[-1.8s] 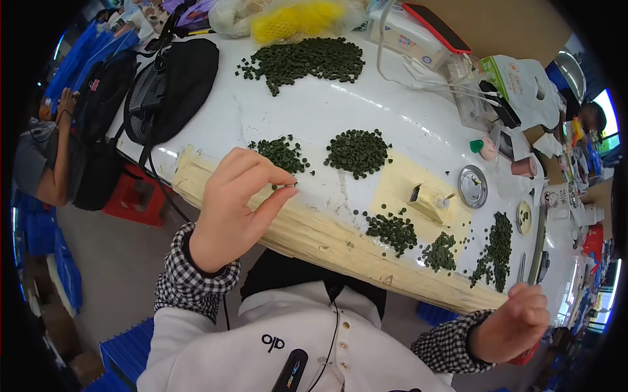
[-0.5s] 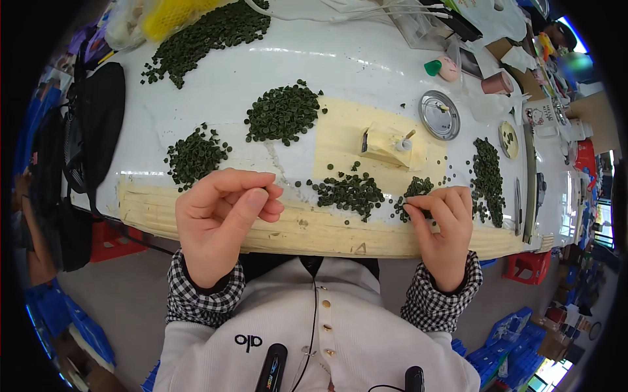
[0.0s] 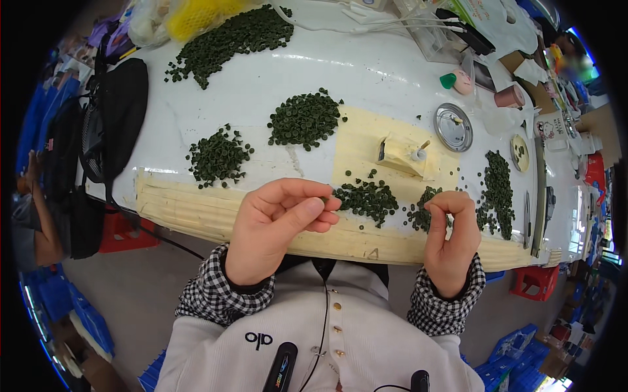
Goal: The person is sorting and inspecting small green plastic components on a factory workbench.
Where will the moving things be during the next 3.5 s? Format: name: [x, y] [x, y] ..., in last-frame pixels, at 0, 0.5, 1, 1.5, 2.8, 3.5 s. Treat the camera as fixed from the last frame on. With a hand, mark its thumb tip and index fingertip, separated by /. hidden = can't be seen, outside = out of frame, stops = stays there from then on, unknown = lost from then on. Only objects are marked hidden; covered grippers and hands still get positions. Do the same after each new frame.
small green plastic cone: [325, 200] [351, 207] [363, 218] [361, 214] [359, 221] [358, 225]
small green plastic disc: [427, 206] [368, 212] [367, 216] [365, 213] [361, 222] [359, 225]
left hand: [312, 201]/[326, 188] [337, 209]/[349, 195] [350, 226]/[362, 208] [348, 223]/[356, 203] [348, 224]/[359, 216] [346, 227]/[353, 225]
right hand: [428, 209]/[435, 204] [375, 218]/[377, 206] [370, 220]/[374, 210] [371, 219]/[366, 206] [365, 225]/[370, 216] [363, 228]/[369, 222]

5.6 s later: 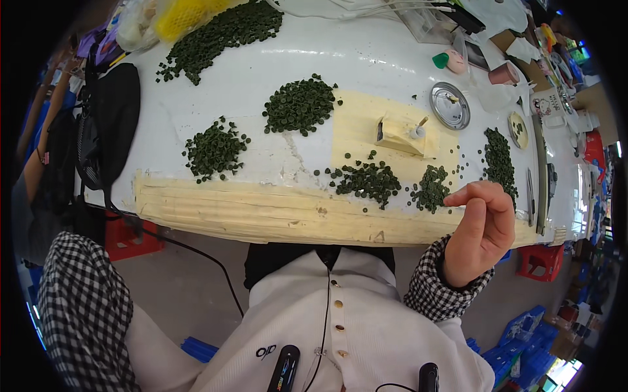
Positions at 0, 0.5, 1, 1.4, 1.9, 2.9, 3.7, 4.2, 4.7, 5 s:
handful of small green plastic pieces: hidden hidden hidden hidden hidden hidden [199, 157] [247, 178] [267, 202] [267, 204]
right hand: [470, 198]/[469, 187] [461, 199]/[462, 187] [453, 197]/[451, 188] [425, 204]/[426, 199] [418, 206]/[419, 200] [423, 202]/[423, 199] [419, 205]/[420, 200] [419, 196]/[422, 188] [418, 195]/[416, 183] [427, 195]/[425, 183]

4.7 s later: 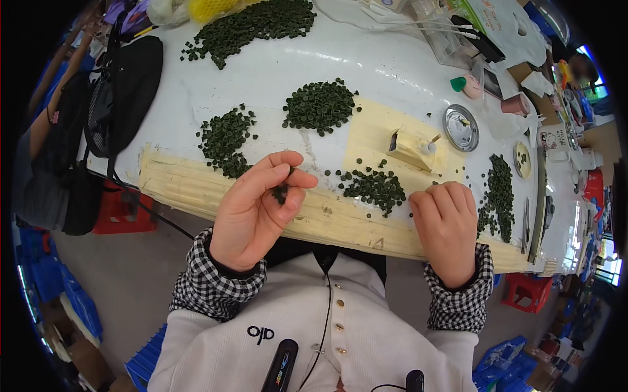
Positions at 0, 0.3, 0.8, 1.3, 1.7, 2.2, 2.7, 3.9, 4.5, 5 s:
handful of small green plastic pieces: [280, 192] [281, 193] [291, 203] [291, 206] hidden hidden hidden [327, 212] stops
small green plastic cone: hidden hidden [307, 178] [305, 184] [320, 190] [325, 196] [328, 197] [366, 222] [369, 207] [369, 205]
left hand: [277, 169]/[298, 155] [275, 165]/[295, 166] [292, 177]/[311, 168] [291, 180]/[307, 177] [304, 189]/[320, 183] [311, 194]/[328, 189] [315, 197]/[332, 187] [359, 214]/[358, 228] [359, 199]/[365, 209] [361, 206]/[369, 207]
right hand: [421, 208]/[422, 196] [430, 210]/[430, 198] [421, 212]/[421, 204] [420, 206]/[423, 202] [395, 236]/[395, 222] [390, 232]/[384, 212] [380, 231]/[380, 220] [375, 225]/[376, 217] [379, 212]/[380, 202] [380, 210]/[382, 197]

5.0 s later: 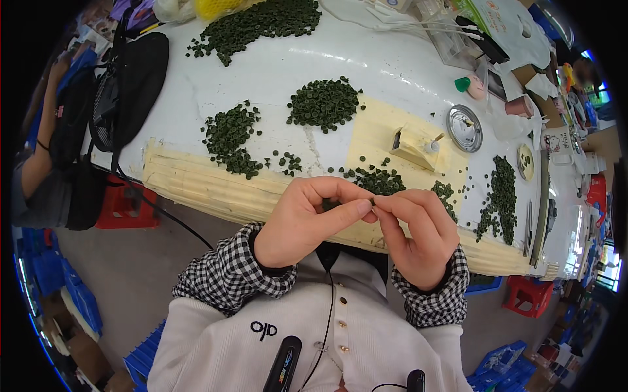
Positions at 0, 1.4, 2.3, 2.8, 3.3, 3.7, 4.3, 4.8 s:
handful of small green plastic pieces: [330, 205] hidden hidden hidden hidden [321, 191] [329, 206] hidden
small green plastic cone: [372, 202] [373, 204] [371, 210] [355, 183] hidden hidden hidden hidden
small green plastic disc: hidden hidden hidden hidden hidden [441, 191] [405, 197] [399, 200]
left hand: [364, 203]/[372, 205] [357, 212]/[361, 199] [355, 216]/[361, 207] [343, 190]/[347, 179] [338, 180]/[343, 171] [322, 171]/[337, 157] [333, 171]/[356, 185] [351, 189]/[367, 175]
right hand: [383, 208]/[385, 194] [379, 211]/[380, 201] [377, 216]/[379, 208] [445, 200]/[448, 195] [429, 198]/[434, 197] [442, 196]/[445, 194] [405, 206]/[406, 191] [403, 206]/[402, 194]

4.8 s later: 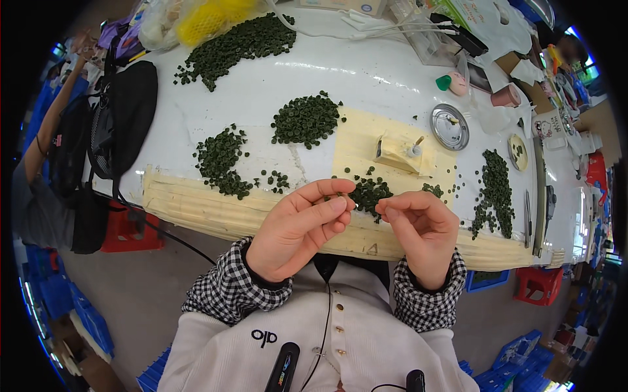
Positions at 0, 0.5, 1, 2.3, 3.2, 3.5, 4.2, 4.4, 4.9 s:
handful of small green plastic pieces: hidden hidden hidden [331, 209] [317, 210] [319, 208] [322, 215] [320, 215] hidden
small green plastic disc: [386, 207] [375, 211] [372, 208] [376, 209] [368, 209] [364, 209] [368, 214] stops
left hand: [336, 201]/[351, 186] [335, 195]/[346, 195] [337, 191]/[350, 193] [335, 177]/[351, 194] [355, 216]/[358, 203] [352, 211]/[357, 203] [355, 220]/[359, 220] [355, 218]/[358, 216] [351, 225]/[355, 212]
right hand: [390, 212]/[388, 201] [380, 217]/[380, 204] [374, 217]/[378, 205] [378, 209]/[384, 203] [370, 217]/[370, 205] [374, 216]/[372, 205] [376, 221]/[377, 209] [372, 219]/[373, 206] [373, 220]/[370, 208]

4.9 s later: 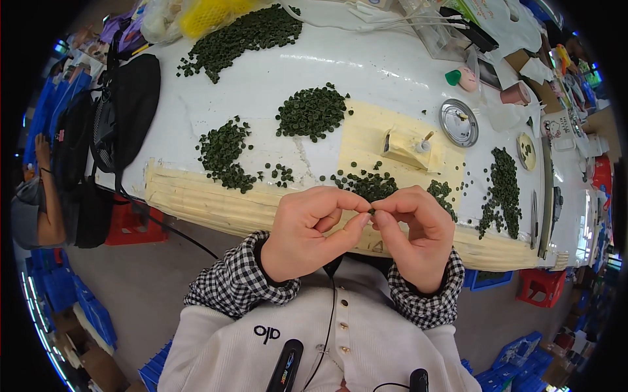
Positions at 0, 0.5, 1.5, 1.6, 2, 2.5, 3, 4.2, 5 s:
handful of small green plastic pieces: hidden hidden [321, 204] [318, 209] [318, 210] [323, 209] [328, 208] [335, 216] [327, 212]
small green plastic disc: hidden hidden hidden hidden hidden hidden [394, 210] [375, 226] [373, 212]
small green plastic cone: hidden hidden hidden hidden hidden [350, 190] [367, 207] [373, 225] [371, 212]
left hand: [357, 221]/[361, 208] [359, 218]/[362, 204] [322, 171]/[344, 167] [317, 170]/[343, 176] [324, 172]/[347, 175] [338, 190]/[358, 177] [352, 205]/[365, 198] [364, 215]/[366, 228] [359, 217]/[366, 214]
right hand: [379, 217]/[377, 205] [381, 213]/[384, 202] [419, 206]/[424, 203] [422, 205]/[426, 202] [425, 211]/[430, 204] [427, 212]/[430, 206] [399, 214]/[404, 207] [372, 232]/[381, 219] [379, 218]/[378, 204]

